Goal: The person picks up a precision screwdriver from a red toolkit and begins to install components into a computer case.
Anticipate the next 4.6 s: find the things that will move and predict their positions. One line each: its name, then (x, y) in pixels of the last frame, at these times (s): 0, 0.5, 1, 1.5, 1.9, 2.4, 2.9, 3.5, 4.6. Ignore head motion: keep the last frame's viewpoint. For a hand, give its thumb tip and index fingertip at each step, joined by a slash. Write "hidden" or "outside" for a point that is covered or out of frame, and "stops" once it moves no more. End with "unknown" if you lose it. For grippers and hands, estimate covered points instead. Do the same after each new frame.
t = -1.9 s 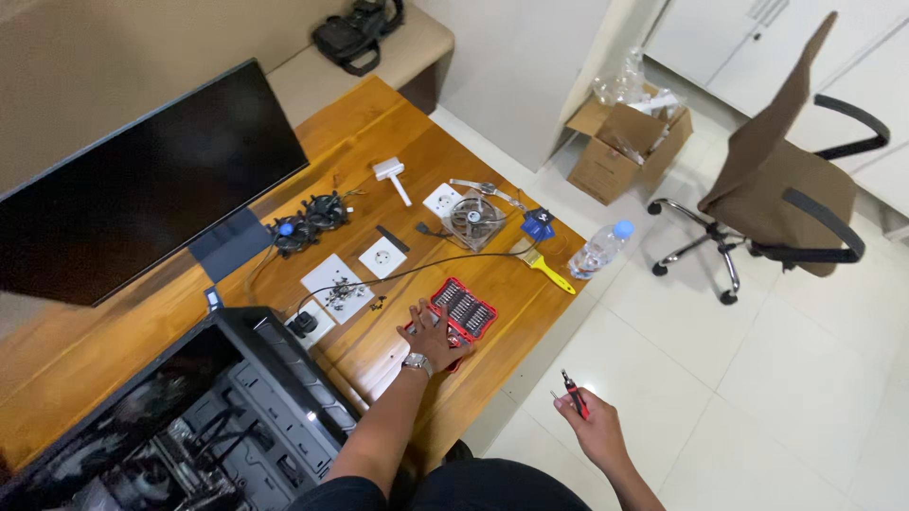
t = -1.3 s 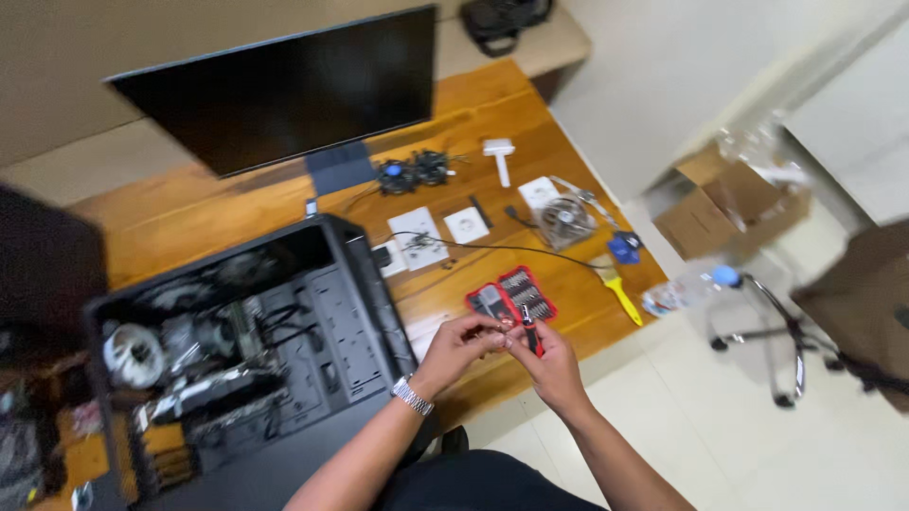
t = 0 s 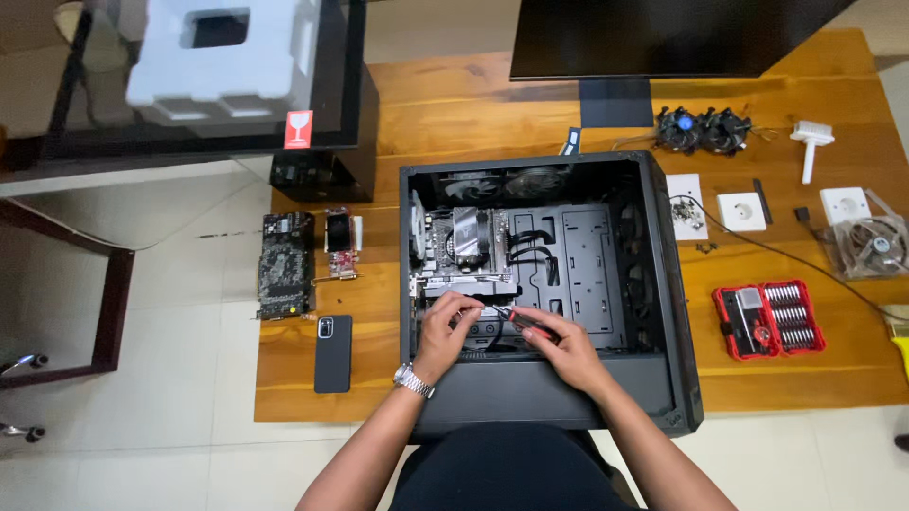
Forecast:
red and black precision screwdriver: (531, 326) (528, 323) (526, 330) (530, 328) (536, 328) (540, 340) (522, 364) (500, 364) (495, 398)
silver screwdriver bit: (494, 309) (493, 312) (495, 321) (496, 321) (500, 319) (497, 323) (502, 337) (491, 347) hidden
left hand: (478, 309)/(483, 305) (484, 311)/(488, 306) (486, 315)/(489, 318) (490, 321)/(491, 319) (494, 317)/(493, 320) (488, 320)/(490, 320) (494, 322)/(498, 324) (485, 333)/(487, 338) (524, 353)/(523, 364)
right hand: (523, 332)/(513, 307) (523, 332)/(509, 314) (522, 336)/(509, 321) (527, 336)/(516, 321) (530, 336)/(520, 319) (525, 346)/(532, 339) (514, 360)/(517, 352) (498, 375)/(502, 367) (528, 346)/(523, 343)

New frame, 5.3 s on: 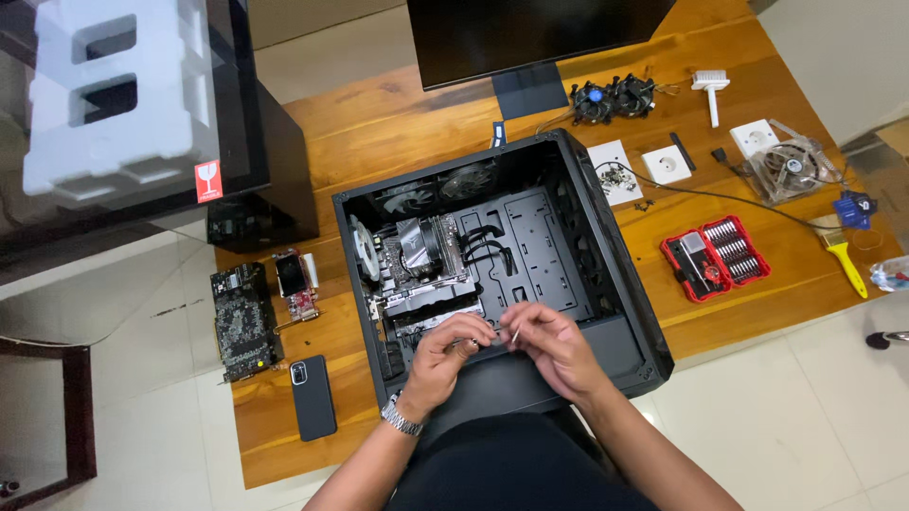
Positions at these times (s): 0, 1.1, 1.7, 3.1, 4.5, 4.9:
red and black precision screwdriver: (463, 348) hidden (483, 391) (483, 401) (479, 353) (484, 348)
silver screwdriver bit: (514, 336) hidden (491, 333) (493, 346) (464, 313) (453, 325)
left hand: (481, 340)/(491, 345) (478, 341)/(492, 338) (489, 348)/(505, 359) (496, 360)/(506, 369) (447, 313)/(467, 305) (437, 310)/(462, 302)
right hand: (521, 323)/(516, 328) (504, 339)/(496, 343) (497, 322)/(492, 326) (494, 335)/(494, 342) (476, 369)/(481, 353) (480, 364)/(487, 345)

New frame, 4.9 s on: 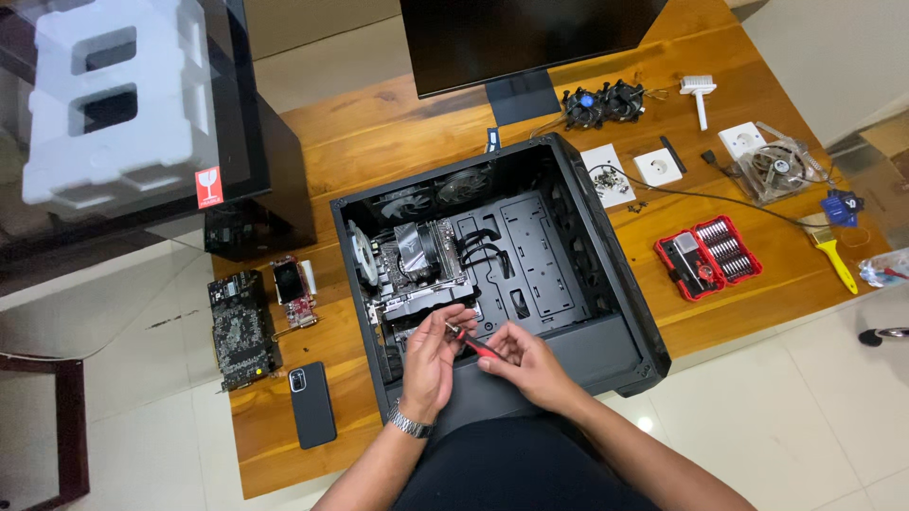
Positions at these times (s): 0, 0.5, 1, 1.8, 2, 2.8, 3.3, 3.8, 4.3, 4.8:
red and black precision screwdriver: (484, 351) (493, 332) (501, 342) (503, 347) (498, 346) (505, 353) (503, 352) (503, 350) stops
left hand: (438, 313)/(462, 305) (462, 331)/(464, 332) (475, 335)/(476, 341) (474, 343)/(473, 347) (473, 344)/(475, 346) (483, 353)/(481, 352) (481, 350)/(481, 351) (479, 347)/(479, 347) (466, 340)/(463, 344) (464, 338)/(466, 340)
right hand: (481, 366)/(487, 348) (510, 322)/(512, 339) (488, 349)/(494, 339) (497, 354)/(504, 347) (496, 352)/(502, 353) (495, 343)/(498, 348) (489, 358)/(492, 347) (489, 354)/(493, 346) (492, 349)/(495, 355) (489, 352)/(490, 353)

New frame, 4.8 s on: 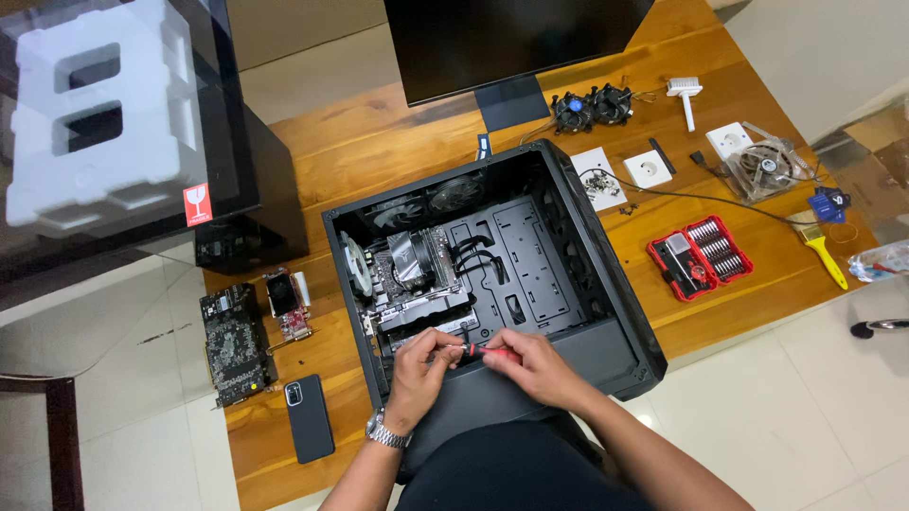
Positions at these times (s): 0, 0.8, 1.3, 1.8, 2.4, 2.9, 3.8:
red and black precision screwdriver: (496, 352) (485, 349) (493, 346) (489, 350) (488, 354) (499, 351) (571, 332)
left hand: (459, 346)/(462, 348) (447, 339)/(450, 353) (445, 341)/(453, 351) (447, 343)/(452, 352) (442, 346)/(452, 356) (448, 348)/(456, 356) (525, 336)/(527, 347)
right hand: (485, 359)/(486, 360) (490, 346)/(498, 368) (489, 360)/(499, 348) (499, 346)/(506, 365) (499, 341)/(506, 365) (505, 363)/(510, 349) (588, 329)/(586, 340)

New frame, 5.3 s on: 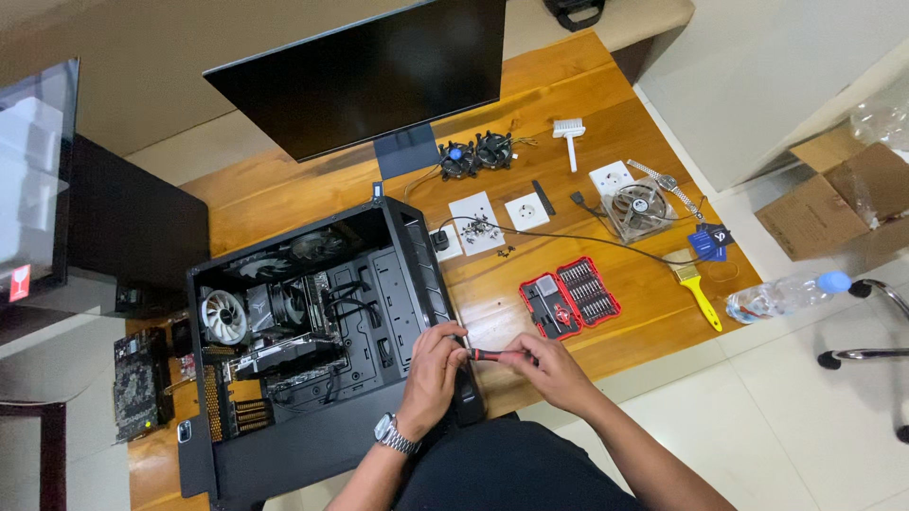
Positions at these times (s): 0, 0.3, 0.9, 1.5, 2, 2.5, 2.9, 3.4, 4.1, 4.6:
red and black precision screwdriver: (496, 355) (502, 346) (524, 364) (515, 346) (519, 357) stops
tiny black screw: (494, 299) (494, 299) (494, 299) (494, 299) (494, 299) (496, 290) (502, 301) (511, 319) (547, 326) hidden
left hand: (462, 349)/(467, 355) (460, 343)/(465, 353) (481, 363)/(464, 318) (475, 366)/(450, 320) (472, 366)/(450, 323) (469, 365)/(451, 330) (468, 366)/(455, 336) (510, 337)/(508, 335) (534, 341)/(529, 338) (498, 340)/(506, 339)
right hand: (504, 357)/(503, 363) (502, 355)/(508, 347) (517, 366)/(529, 367) (510, 356)/(522, 348) (532, 332)/(538, 339) (499, 305)/(499, 309) (514, 312)/(500, 307) (504, 330)/(509, 324) (541, 335)/(537, 330) (680, 302)/(694, 293)

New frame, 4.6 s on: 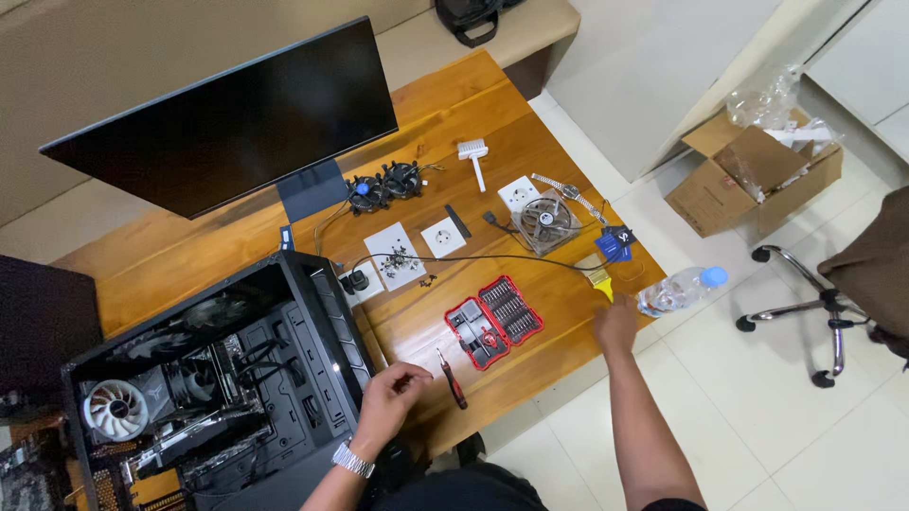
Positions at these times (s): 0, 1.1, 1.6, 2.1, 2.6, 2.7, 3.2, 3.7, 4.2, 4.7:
yellow-handled paintbrush: (601, 284) (602, 336) (585, 407) outside outside outside outside outside outside outside
left hand: (423, 382)/(431, 379) (437, 369)/(441, 363) (435, 397)/(436, 385) (449, 470)/(452, 465) outside outside (509, 510)/(509, 506) outside outside outside
right hand: (601, 304)/(612, 293) (612, 358)/(619, 357) (639, 419)/(612, 409) outside outside outside outside outside outside outside

